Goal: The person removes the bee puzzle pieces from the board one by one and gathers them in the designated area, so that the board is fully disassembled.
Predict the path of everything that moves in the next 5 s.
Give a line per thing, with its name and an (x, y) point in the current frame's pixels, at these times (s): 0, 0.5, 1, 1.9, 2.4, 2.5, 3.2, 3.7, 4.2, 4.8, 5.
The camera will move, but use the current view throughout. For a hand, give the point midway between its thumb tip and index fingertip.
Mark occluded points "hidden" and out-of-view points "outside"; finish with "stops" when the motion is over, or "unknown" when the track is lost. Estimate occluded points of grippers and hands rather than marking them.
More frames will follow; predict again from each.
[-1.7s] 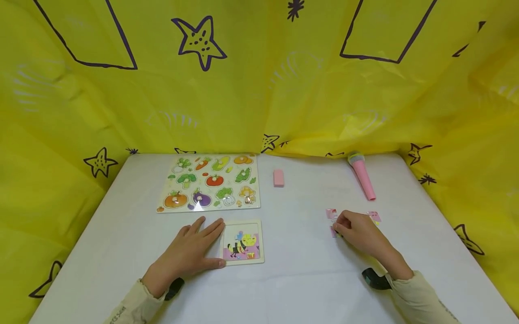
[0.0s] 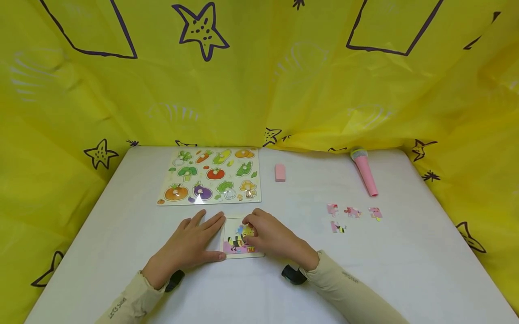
puzzle piece with blue bee wings: (241, 235) (241, 235) (241, 234) (239, 234) (258, 234) (269, 235) (322, 227) (353, 228) (358, 229) stops
right hand: (248, 234) (243, 236) (243, 239) (240, 233) (262, 230) (272, 230) (327, 222) (359, 224) (366, 227) stops

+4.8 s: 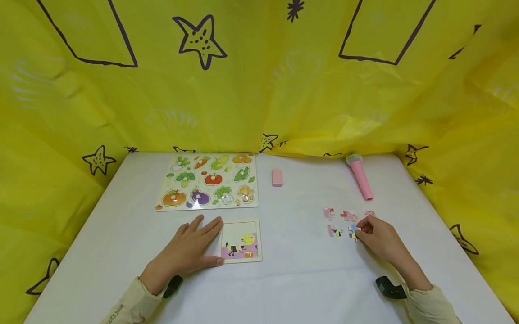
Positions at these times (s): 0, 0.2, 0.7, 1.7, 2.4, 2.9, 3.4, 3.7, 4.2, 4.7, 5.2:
puzzle piece with yellow bee face: (249, 238) (249, 238) (249, 238) (249, 238) (249, 238) (248, 240) (248, 239) (248, 239) (249, 241) (248, 239) (261, 234)
right hand: (362, 231) (362, 231) (353, 225) (280, 233) (252, 240) (248, 245) (248, 244) (248, 245) (250, 245) (254, 240) (265, 236)

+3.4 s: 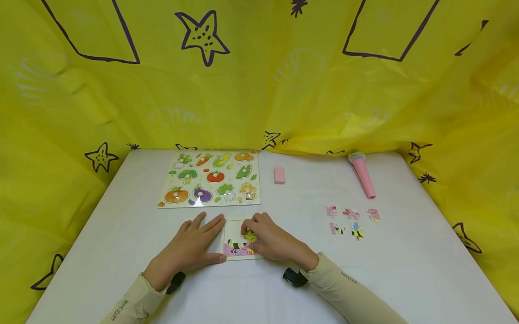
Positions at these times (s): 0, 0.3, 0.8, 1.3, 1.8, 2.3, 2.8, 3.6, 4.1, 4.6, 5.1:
puzzle piece with yellow bee face: (251, 237) (251, 236) (251, 239) (250, 237) (263, 232) (288, 229) (312, 230) (362, 225) (377, 226) (379, 231) (381, 233)
right hand: (250, 242) (250, 242) (253, 243) (256, 237) (267, 234) (291, 229) (315, 231) (368, 225) (384, 226) (386, 229) (390, 228)

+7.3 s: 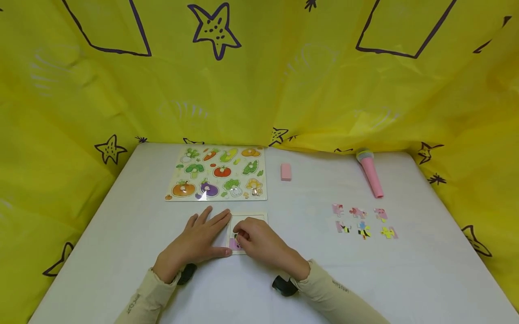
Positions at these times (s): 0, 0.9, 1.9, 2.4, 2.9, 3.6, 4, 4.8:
pink corner puzzle piece with stripes: (234, 243) (234, 243) (235, 243) (235, 243) (246, 240) (277, 237) (295, 237) (331, 242)
right hand: (239, 236) (236, 246) (235, 241) (237, 240) (249, 236) (279, 234) (299, 234) (337, 237)

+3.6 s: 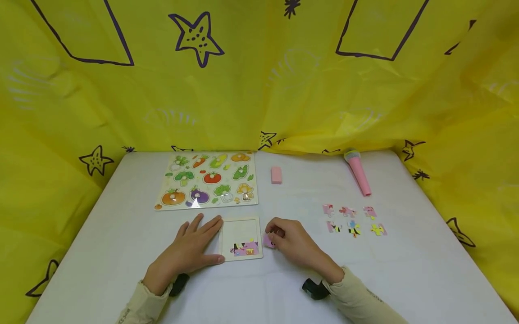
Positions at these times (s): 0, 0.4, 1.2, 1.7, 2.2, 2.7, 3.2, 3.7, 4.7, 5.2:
pink corner puzzle piece with stripes: (269, 240) (287, 239) (322, 241) (339, 245) stops
right hand: (271, 237) (290, 236) (328, 236) (343, 240) (344, 243) (343, 243) (309, 235) (265, 237) (244, 247) (244, 249)

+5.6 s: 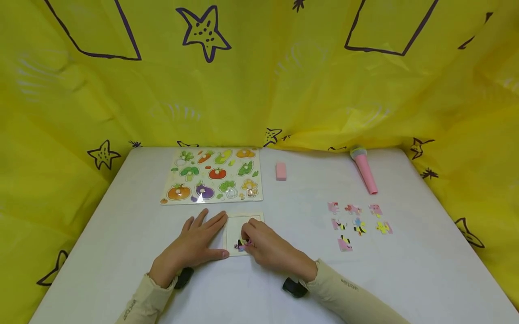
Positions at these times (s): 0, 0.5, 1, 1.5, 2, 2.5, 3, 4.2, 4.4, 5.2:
pink puzzle piece with bee legs: (242, 245) (244, 245) (264, 242) (302, 240) (334, 238) (359, 237) (368, 243) stops
right hand: (248, 247) (252, 244) (273, 240) (308, 240) (341, 237) (366, 236) (374, 242) (363, 236) (347, 233) (282, 238)

